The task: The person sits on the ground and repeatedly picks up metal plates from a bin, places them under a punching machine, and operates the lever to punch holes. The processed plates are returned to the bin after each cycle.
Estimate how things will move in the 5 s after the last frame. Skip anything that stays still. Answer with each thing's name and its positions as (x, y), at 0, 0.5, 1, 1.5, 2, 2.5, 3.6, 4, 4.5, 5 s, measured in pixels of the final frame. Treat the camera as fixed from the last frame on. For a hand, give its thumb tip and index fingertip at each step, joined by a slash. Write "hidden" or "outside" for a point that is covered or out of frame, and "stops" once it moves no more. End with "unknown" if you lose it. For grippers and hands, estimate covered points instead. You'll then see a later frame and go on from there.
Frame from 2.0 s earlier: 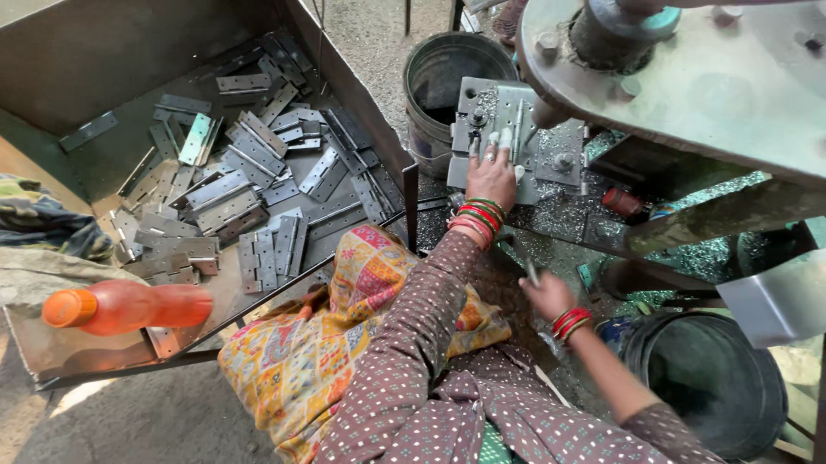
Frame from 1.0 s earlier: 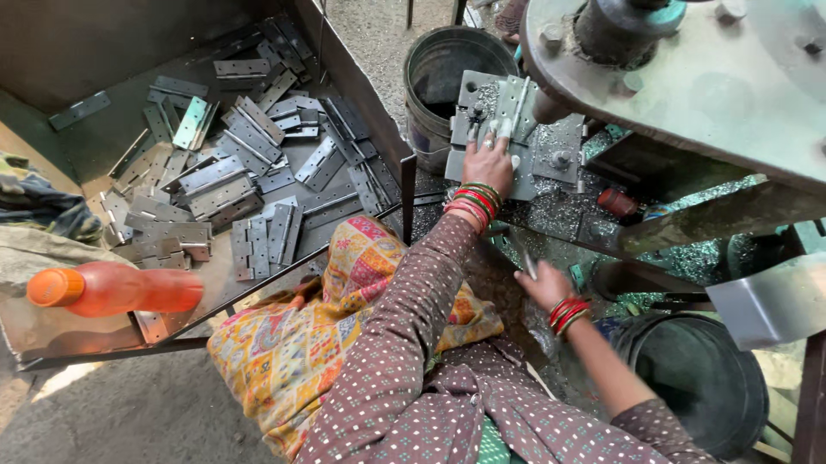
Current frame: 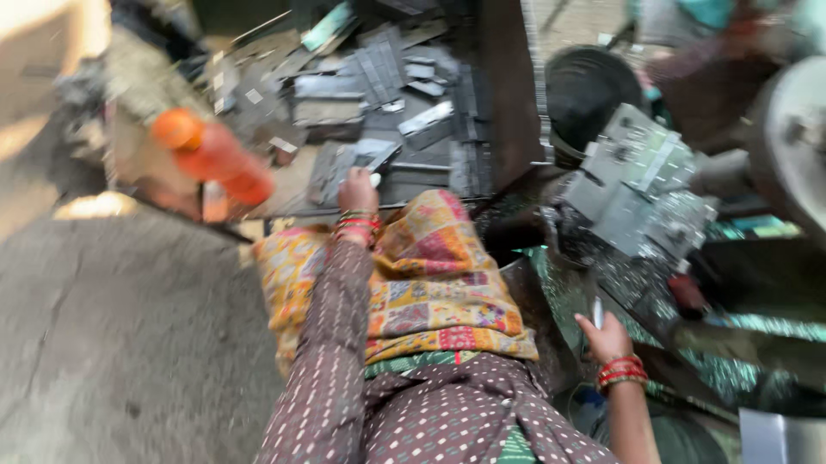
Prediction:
steel hinge: (658, 161) (658, 161) (658, 161) (666, 142) (667, 148) hidden hidden hidden hidden hidden
steel hinge: (377, 156) (633, 202) (633, 229) (643, 200) (644, 204) (644, 189) (663, 163) (641, 201) (684, 214) (621, 212)
metal machine lever handle: (598, 311) (587, 306) (590, 307) (566, 305) (561, 311) (560, 313) (565, 312) (589, 305) stops
left hand: (368, 177)/(369, 169) (597, 221)/(601, 192) (614, 267)/(600, 244) (614, 237)/(612, 220) (612, 241)/(613, 219) (615, 221)/(617, 199) (627, 198)/(627, 189) (612, 250)/(613, 233) (677, 252)/(671, 242) (615, 243)/(604, 204)
right hand: (577, 315)/(593, 327) (570, 313)/(586, 322) (571, 313)/(593, 320) (555, 309)/(567, 310) (552, 315)/(568, 313) (551, 313)/(566, 321) (557, 316)/(572, 317) (575, 313)/(594, 323) stops

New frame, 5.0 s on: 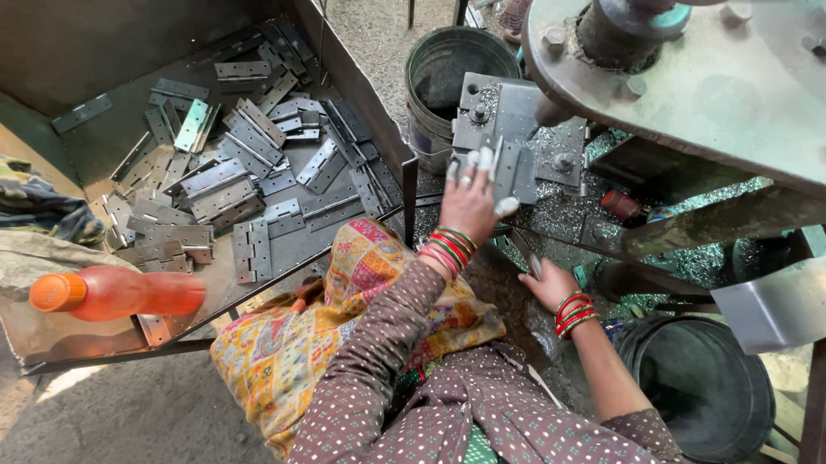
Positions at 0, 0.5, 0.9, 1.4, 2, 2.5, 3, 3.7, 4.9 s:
steel hinge: (506, 170) (515, 156) (515, 162) (513, 143) (522, 124) (521, 112) (528, 111) stops
steel hinge: (252, 251) (252, 251) (252, 251) (252, 251) (252, 251) (252, 251) (252, 251) (214, 273) (422, 137)
left hand: (511, 201)/(487, 171) (524, 188)/(505, 167) (518, 200)/(504, 175) (508, 175)/(503, 155) (513, 156)/(509, 142) (510, 170)/(508, 160) (514, 165)/(510, 163) (271, 250)/(232, 247) (419, 161)/(417, 147)

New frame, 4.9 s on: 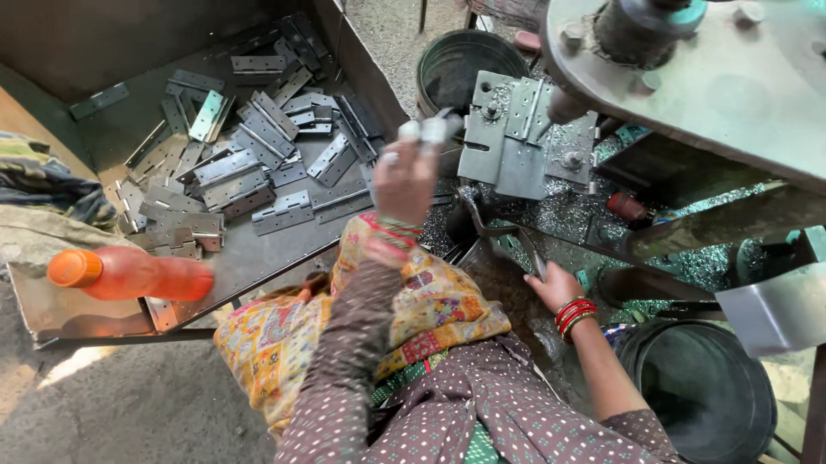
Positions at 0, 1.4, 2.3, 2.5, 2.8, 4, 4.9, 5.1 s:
steel hinge: (436, 129) (529, 158) (530, 147) (530, 130) (531, 127) (530, 124) (501, 160) (508, 163)
left hand: (428, 160)/(427, 146) (515, 200)/(511, 186) (516, 190)/(513, 178) (519, 173)/(517, 165) (518, 174)/(516, 168) (518, 183)/(513, 176) (506, 178)/(507, 150) (499, 182)/(481, 155)

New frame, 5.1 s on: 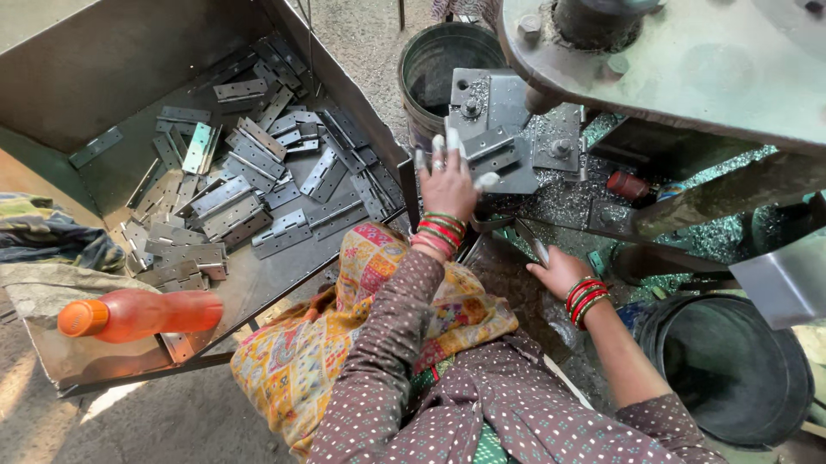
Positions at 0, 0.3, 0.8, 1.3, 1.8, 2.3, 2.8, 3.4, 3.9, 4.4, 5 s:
steel hinge: (490, 157) (510, 159) (507, 151) (512, 146) (510, 134) (507, 107) (514, 102) (498, 100) stops
steel hinge: (221, 197) (221, 197) (221, 197) (221, 197) (221, 197) (221, 197) (221, 197) (221, 197) (228, 204) (231, 209) (291, 224)
steel hinge: (232, 218) (232, 218) (232, 218) (232, 218) (232, 218) (232, 218) (232, 218) (232, 218) (232, 218) (232, 218) (287, 231)
metal machine lever handle: (539, 250) (541, 254) (535, 261) (532, 261) (533, 264) (530, 261) (536, 269) (549, 243) (556, 240) (557, 239) (558, 246)
left hand: (483, 178)/(462, 152) (520, 192)/(503, 175) (503, 194)/(497, 177) (507, 192)/(502, 181) (506, 190)/(501, 177) (503, 174)/(499, 165) (511, 164)/(506, 159) (279, 231)/(254, 216) (242, 233)/(229, 204) (229, 248)/(214, 233) (296, 254)/(256, 249)
right hand: (530, 268)/(551, 263) (530, 270)/(552, 264) (525, 274)/(542, 266) (525, 276)/(541, 267) (522, 279)/(538, 269) (520, 276)/(534, 269) (531, 277)/(547, 272) (535, 259)/(557, 262) (541, 257)/(555, 261) (545, 255)/(560, 260) (545, 262)/(560, 265)

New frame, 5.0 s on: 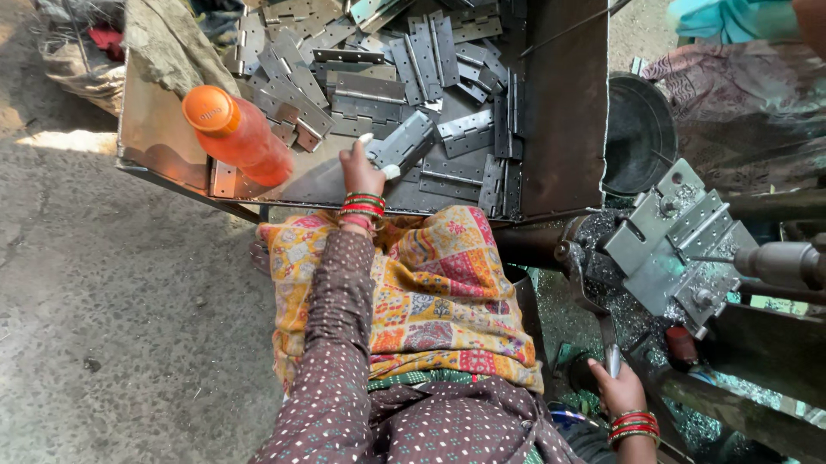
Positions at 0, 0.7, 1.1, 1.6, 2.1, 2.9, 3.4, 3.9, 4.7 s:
steel hinge: (404, 139) (402, 131) (507, 181) (650, 259) (648, 261) (649, 254) (662, 246) (681, 222) (656, 245)
steel hinge: (410, 150) (414, 146) (424, 140) stops
metal machine lever handle: (613, 358) (607, 352) (593, 343) (589, 346) (564, 349) (566, 345) (568, 349) (567, 343) (590, 348)
left hand: (395, 173)/(368, 138) (380, 171)/(373, 155) (499, 203)/(512, 190) (643, 306)/(659, 287) (641, 297)/(644, 276) (643, 291)/(643, 275) (645, 288)/(644, 269) (650, 271)/(651, 258) (632, 296)/(633, 286)
right hand: (592, 361)/(598, 372) (583, 355)/(594, 370) (576, 348)/(587, 361) (573, 348)/(586, 361) (554, 350)/(565, 356) (559, 345)/(571, 351) (556, 346)/(564, 354) (555, 346)/(566, 351) (576, 355)/(592, 363)

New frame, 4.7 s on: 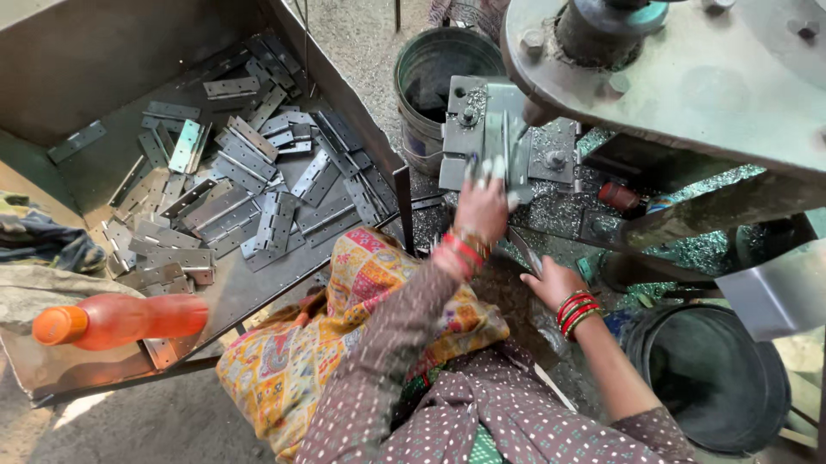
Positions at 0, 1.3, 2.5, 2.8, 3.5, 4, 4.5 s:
steel hinge: (506, 148) (508, 163) (511, 123) (508, 125) (511, 108) (497, 115) (497, 115)
metal machine lever handle: (534, 262) (536, 264) (523, 276) (529, 269) (532, 260) (534, 268) (539, 260)
left hand: (502, 205)/(500, 195) (507, 193)/(499, 177) (504, 173)/(500, 162) (505, 179)/(496, 174) (500, 161)/(497, 157) (393, 192)/(386, 173) (282, 205)/(270, 195)
right hand: (526, 277)/(548, 272) (522, 278)/(542, 275) (513, 281)/(531, 283) (518, 281)/(542, 283) (520, 276)/(541, 276) (515, 279)/(538, 280) (526, 276)/(545, 277)

